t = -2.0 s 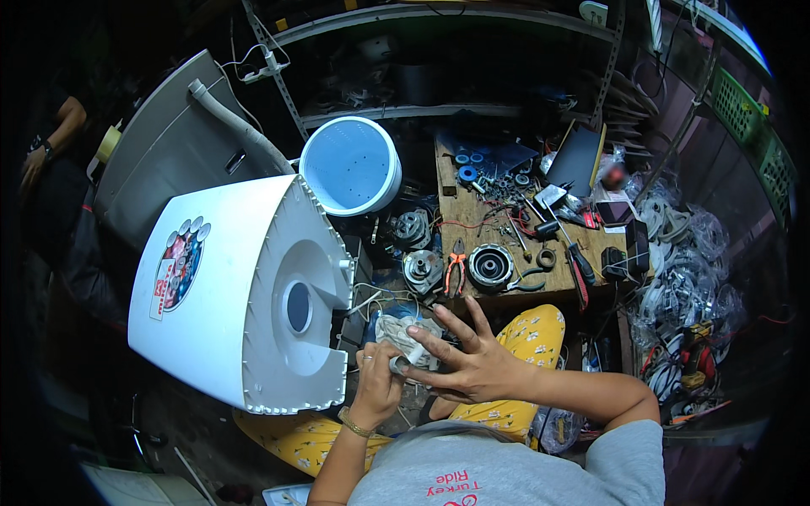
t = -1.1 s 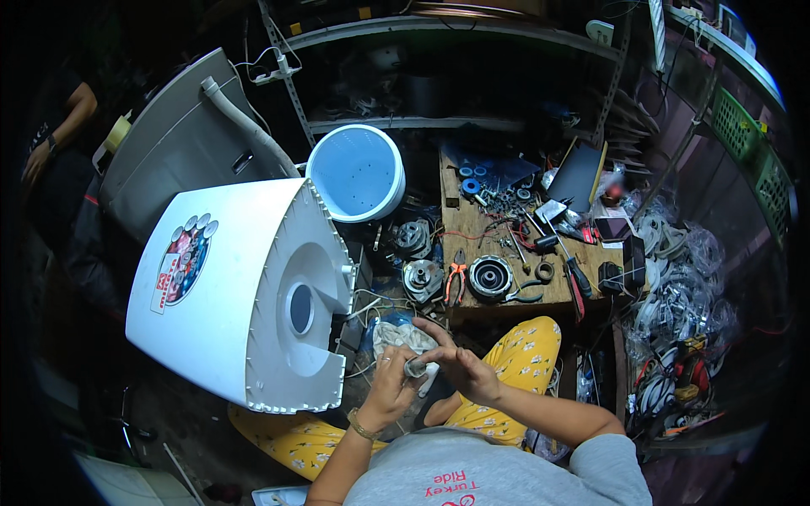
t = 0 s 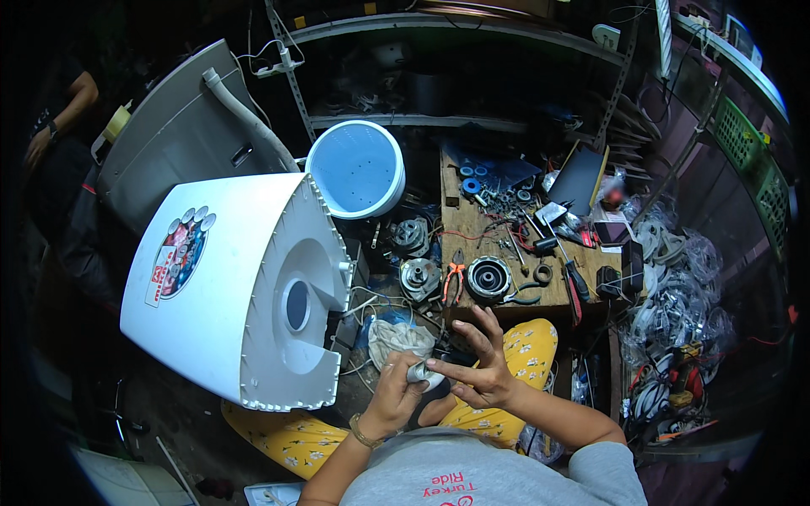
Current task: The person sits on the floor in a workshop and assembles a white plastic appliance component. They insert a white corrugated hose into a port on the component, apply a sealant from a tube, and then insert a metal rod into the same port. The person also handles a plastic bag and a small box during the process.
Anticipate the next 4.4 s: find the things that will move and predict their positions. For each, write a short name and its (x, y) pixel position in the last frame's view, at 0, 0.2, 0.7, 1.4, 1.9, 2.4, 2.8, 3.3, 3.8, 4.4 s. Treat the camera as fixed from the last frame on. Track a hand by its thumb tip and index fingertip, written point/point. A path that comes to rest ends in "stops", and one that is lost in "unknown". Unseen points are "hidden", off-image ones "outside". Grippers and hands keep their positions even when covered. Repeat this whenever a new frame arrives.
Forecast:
white corrugated hose: (420, 373) (414, 370) (435, 393) (436, 390) (435, 390) (432, 386) (432, 385) (431, 384) (407, 344) (443, 371)
left hand: (432, 382)/(426, 367) (427, 375)/(415, 360) (421, 375)/(416, 360) (420, 372)/(405, 353) (423, 371)/(407, 356) (424, 371)/(404, 355) (422, 371)/(400, 355) (421, 372)/(402, 356) (398, 350)/(391, 332) (164, 367)/(128, 320)
right hand: (450, 388)/(433, 367) (436, 386)/(424, 358) (442, 376)/(432, 345) (450, 356)/(428, 346) (449, 355)/(427, 346) (446, 368)/(429, 347) (451, 371)/(428, 347) (447, 371)/(425, 349) (420, 342)/(405, 322) (375, 281)/(379, 276)

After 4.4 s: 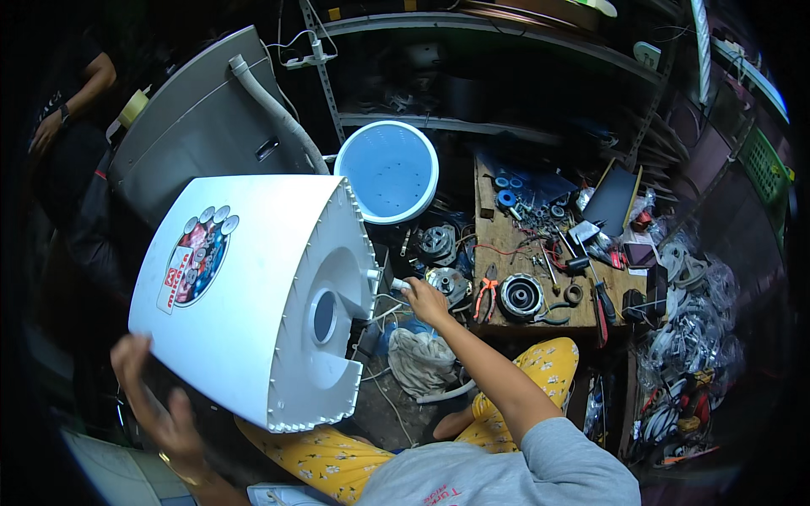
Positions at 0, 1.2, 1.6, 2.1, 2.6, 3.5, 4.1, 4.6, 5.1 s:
white corrugated hose: (466, 386) (463, 362) (460, 357) (449, 333) (448, 358) (441, 320) (450, 323) (451, 338) (452, 341)
left hand: (182, 394)/(139, 336) (225, 317)/(208, 273) (231, 321)/(213, 276) (235, 330)/(219, 278) (220, 261)/(211, 230) (251, 262)/(245, 225) (240, 262)/(238, 224) (242, 262)/(240, 225) (247, 260)/(247, 223)
right hand: (403, 291)/(407, 285) (383, 281)/(390, 277) (378, 279)/(387, 277) (376, 274)/(381, 285) (384, 283)/(390, 275) (370, 278)/(378, 282) (390, 280)/(393, 282) (382, 279)/(388, 277) (378, 276)/(385, 277)

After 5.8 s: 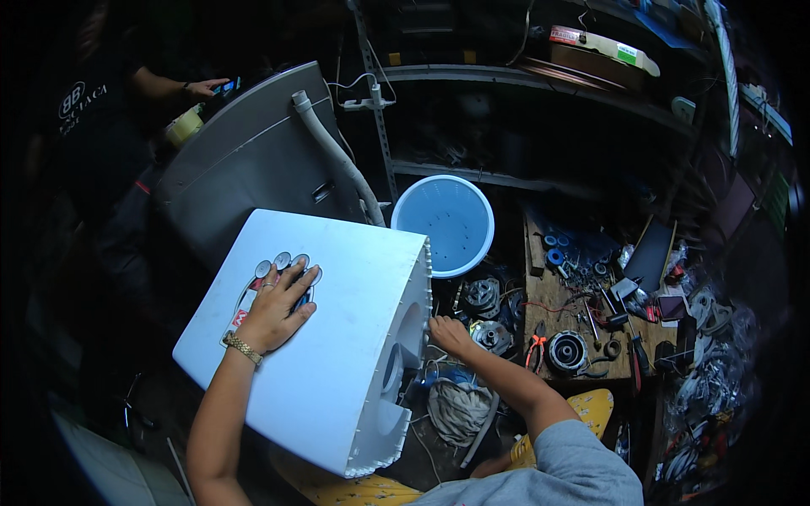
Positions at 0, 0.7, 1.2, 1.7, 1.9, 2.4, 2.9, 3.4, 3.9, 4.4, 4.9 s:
white corrugated hose: (495, 398) (497, 393) (495, 402) (498, 403) (496, 407) (495, 408) (484, 360) (519, 386) (511, 379) stops
white plastic washer tub: (313, 335) (314, 337) (312, 336) (310, 334) (309, 334) (310, 335) (308, 333) (308, 340) (302, 348) (307, 347) (311, 346)
right hand: (429, 333)/(436, 327) (434, 327)/(439, 314) (427, 326)/(434, 322) (431, 321)/(438, 320) (428, 321)/(437, 321) (428, 322)/(437, 318) (471, 371)/(474, 360) (488, 435)/(490, 424) (478, 452)/(480, 443) (451, 439)/(452, 428) (454, 427)/(454, 421)

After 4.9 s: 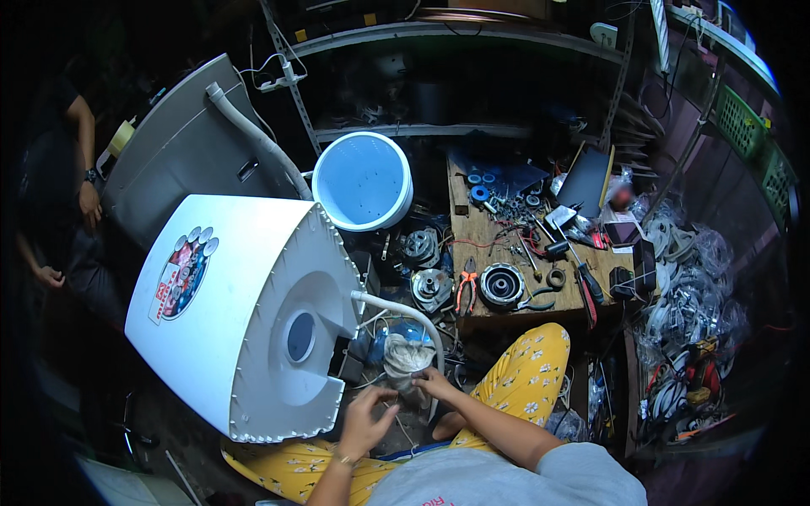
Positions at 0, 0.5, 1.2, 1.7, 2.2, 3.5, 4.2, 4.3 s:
white cloth rag: (408, 367) (418, 403) (408, 393) (401, 393) (413, 389) (404, 407) (388, 393) (388, 393)
left hand: (400, 410)/(394, 397) (399, 385)/(405, 377) (384, 376)/(382, 373) (373, 372)/(388, 365) (396, 383)/(398, 383) (391, 389)/(383, 385) (419, 381)/(416, 376) (419, 381)/(415, 376)
right hand: (410, 382)/(410, 375) (438, 364)/(421, 369) (392, 408)/(392, 396) (462, 357)/(418, 369) (422, 381)/(402, 383) (408, 412)/(400, 397) (435, 371)/(424, 375) (435, 371)/(424, 375)

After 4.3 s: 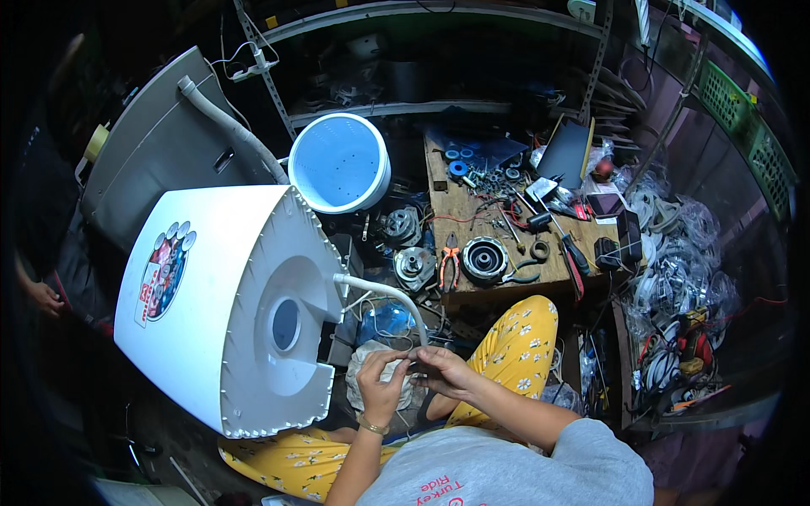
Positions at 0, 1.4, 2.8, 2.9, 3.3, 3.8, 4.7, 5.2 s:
left hand: (406, 362)/(402, 357) (417, 401)/(413, 400) (421, 409)/(424, 390) (420, 409)/(424, 391) (420, 411)/(414, 403) (418, 413)/(412, 407) (419, 412)/(413, 404) (449, 487)/(460, 482)
right hand: (422, 351)/(411, 355) (421, 387)/(422, 380) (419, 386)/(418, 377) (418, 385)/(417, 376) (419, 385)/(417, 375) (420, 387)/(418, 378) stops

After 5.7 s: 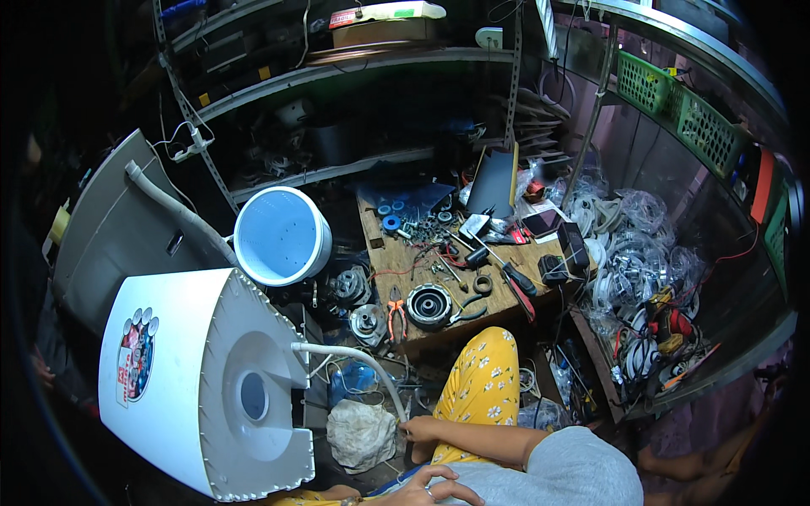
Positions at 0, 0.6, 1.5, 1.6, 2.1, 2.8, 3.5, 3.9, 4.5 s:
dark-handled screwdriver: (510, 269) (510, 269) (510, 269) (510, 269) (510, 269) (510, 268) (524, 274) (531, 280) (531, 280)
red utility knife: (521, 299) (521, 299) (521, 299) (521, 299) (521, 299) (521, 299) (508, 282) (460, 271) (442, 287)
left hand: outside outside outside/(434, 504) outside/(462, 505) outside/(525, 503) (406, 480)/(424, 459) (392, 450)/(393, 437) (397, 454)/(397, 445) (389, 462)/(385, 454)
right hand: (407, 438)/(406, 431) (415, 446)/(409, 437) (414, 438)/(407, 429) (413, 437)/(406, 428) (436, 376)/(435, 368) (520, 274)/(517, 259) (519, 294)/(527, 287) (473, 282)/(477, 277) (479, 226)/(505, 224)

